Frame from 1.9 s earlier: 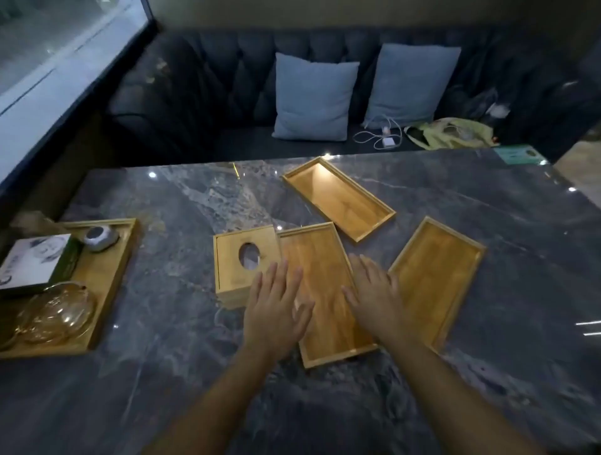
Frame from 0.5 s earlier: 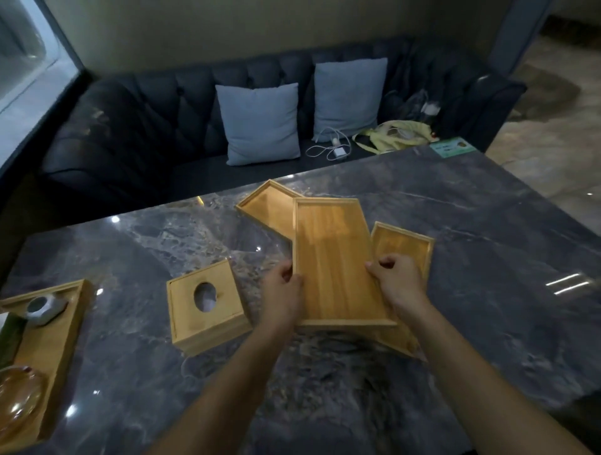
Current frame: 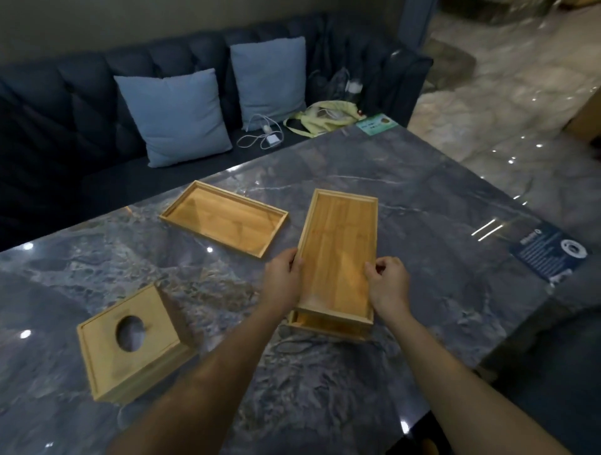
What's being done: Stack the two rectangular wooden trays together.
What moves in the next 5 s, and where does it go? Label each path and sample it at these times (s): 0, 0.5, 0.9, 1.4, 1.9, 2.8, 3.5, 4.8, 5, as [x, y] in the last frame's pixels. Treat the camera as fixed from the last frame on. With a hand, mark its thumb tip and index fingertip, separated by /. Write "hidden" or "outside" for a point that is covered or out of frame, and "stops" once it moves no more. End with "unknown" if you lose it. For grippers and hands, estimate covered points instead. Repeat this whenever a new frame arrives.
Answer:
rectangular wooden tray: [338, 253] [338, 267] [338, 268] [340, 265] [341, 266] [341, 265] [339, 263] [343, 303] [343, 303]
rectangular wooden tray: [225, 219] [225, 219] [225, 219] [225, 219] [225, 219] [225, 219] [225, 219] [234, 185] [273, 179]
left hand: [299, 255]/[305, 251] [299, 275]/[299, 264] [318, 295]/[306, 278] [324, 338]/[318, 307] [312, 330]/[313, 317] [311, 286]/[300, 285] [285, 256]/[288, 260] [218, 219]/[202, 186] [260, 222]/[257, 180]
right hand: [369, 259]/[370, 269] [363, 277]/[365, 286] [356, 283]/[361, 274] [363, 314]/[371, 286] [383, 333]/[381, 321] [392, 286]/[393, 277] [361, 237]/[362, 237] [274, 197]/[266, 197] [314, 194]/[308, 189]

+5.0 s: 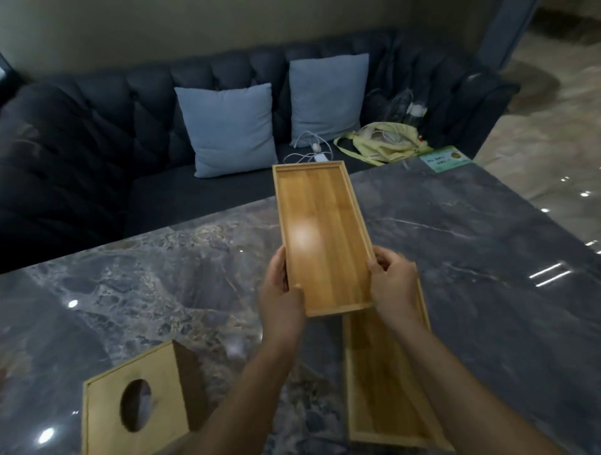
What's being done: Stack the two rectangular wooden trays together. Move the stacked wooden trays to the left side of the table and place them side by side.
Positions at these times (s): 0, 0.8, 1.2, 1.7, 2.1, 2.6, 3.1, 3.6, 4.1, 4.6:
rectangular wooden tray: [324, 235] [388, 338] [392, 340] [396, 344] [400, 352] [399, 354] [405, 361] [401, 356] [398, 345] [389, 339]
left hand: [302, 287]/[307, 243] [348, 393]/[361, 367] [375, 396]/[364, 370] [369, 433]/[365, 418] [358, 438]/[358, 425] [348, 435]/[359, 422] [358, 419]/[349, 385] [368, 359]/[356, 344] [365, 319]/[360, 304] [344, 317]/[342, 294]
right hand: [371, 255]/[364, 247] [444, 368]/[430, 355] [435, 381]/[438, 358] [445, 430]/[444, 430] [445, 441]/[449, 443] [449, 449]/[446, 445] [457, 427]/[454, 402] [440, 388]/[432, 368] [427, 324]/[415, 308] [432, 316]/[415, 298]

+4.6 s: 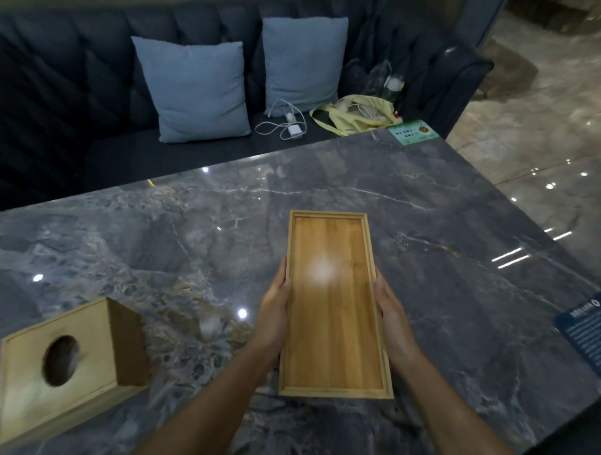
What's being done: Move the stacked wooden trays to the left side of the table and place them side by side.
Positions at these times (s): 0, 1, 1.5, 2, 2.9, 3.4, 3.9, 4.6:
rectangular wooden tray: [332, 298] outside outside outside outside outside outside outside
left hand: [290, 277]/[291, 256] outside outside outside outside outside outside outside
right hand: [375, 278]/[363, 262] outside outside outside outside outside outside/[0, 281] outside/[3, 285]

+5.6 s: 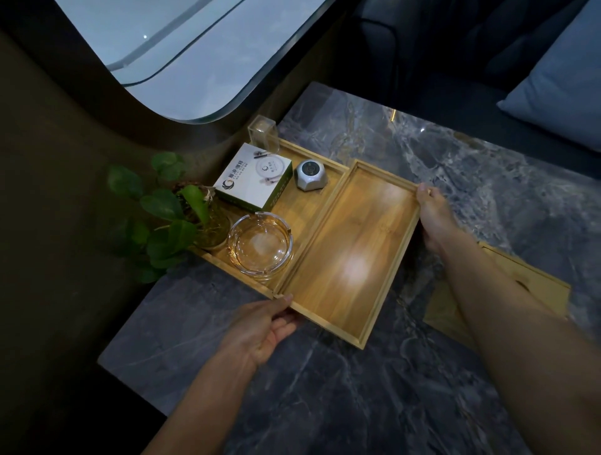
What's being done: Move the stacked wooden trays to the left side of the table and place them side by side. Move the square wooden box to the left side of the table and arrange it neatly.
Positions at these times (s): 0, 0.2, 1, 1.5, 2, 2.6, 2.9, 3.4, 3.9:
square wooden tissue box: [501, 296] [501, 296] [501, 296] [529, 259] [203, 302] [184, 345] [195, 331] [209, 312] [201, 332]
left hand: [295, 301]/[296, 299] [294, 299]/[296, 299] [495, 259]/[467, 240] [518, 255]/[505, 211] [184, 316]/[160, 283] [167, 355]/[152, 345] [181, 339]/[151, 331] [205, 328]/[181, 314] [159, 305]/[110, 282]
right hand: [421, 182]/[410, 190] [420, 180]/[411, 188] [571, 250]/[575, 251] [551, 251]/[549, 230] [198, 295]/[225, 226] [204, 327]/[233, 293] [215, 341]/[240, 321] [231, 316]/[253, 300] [250, 318]/[256, 313]

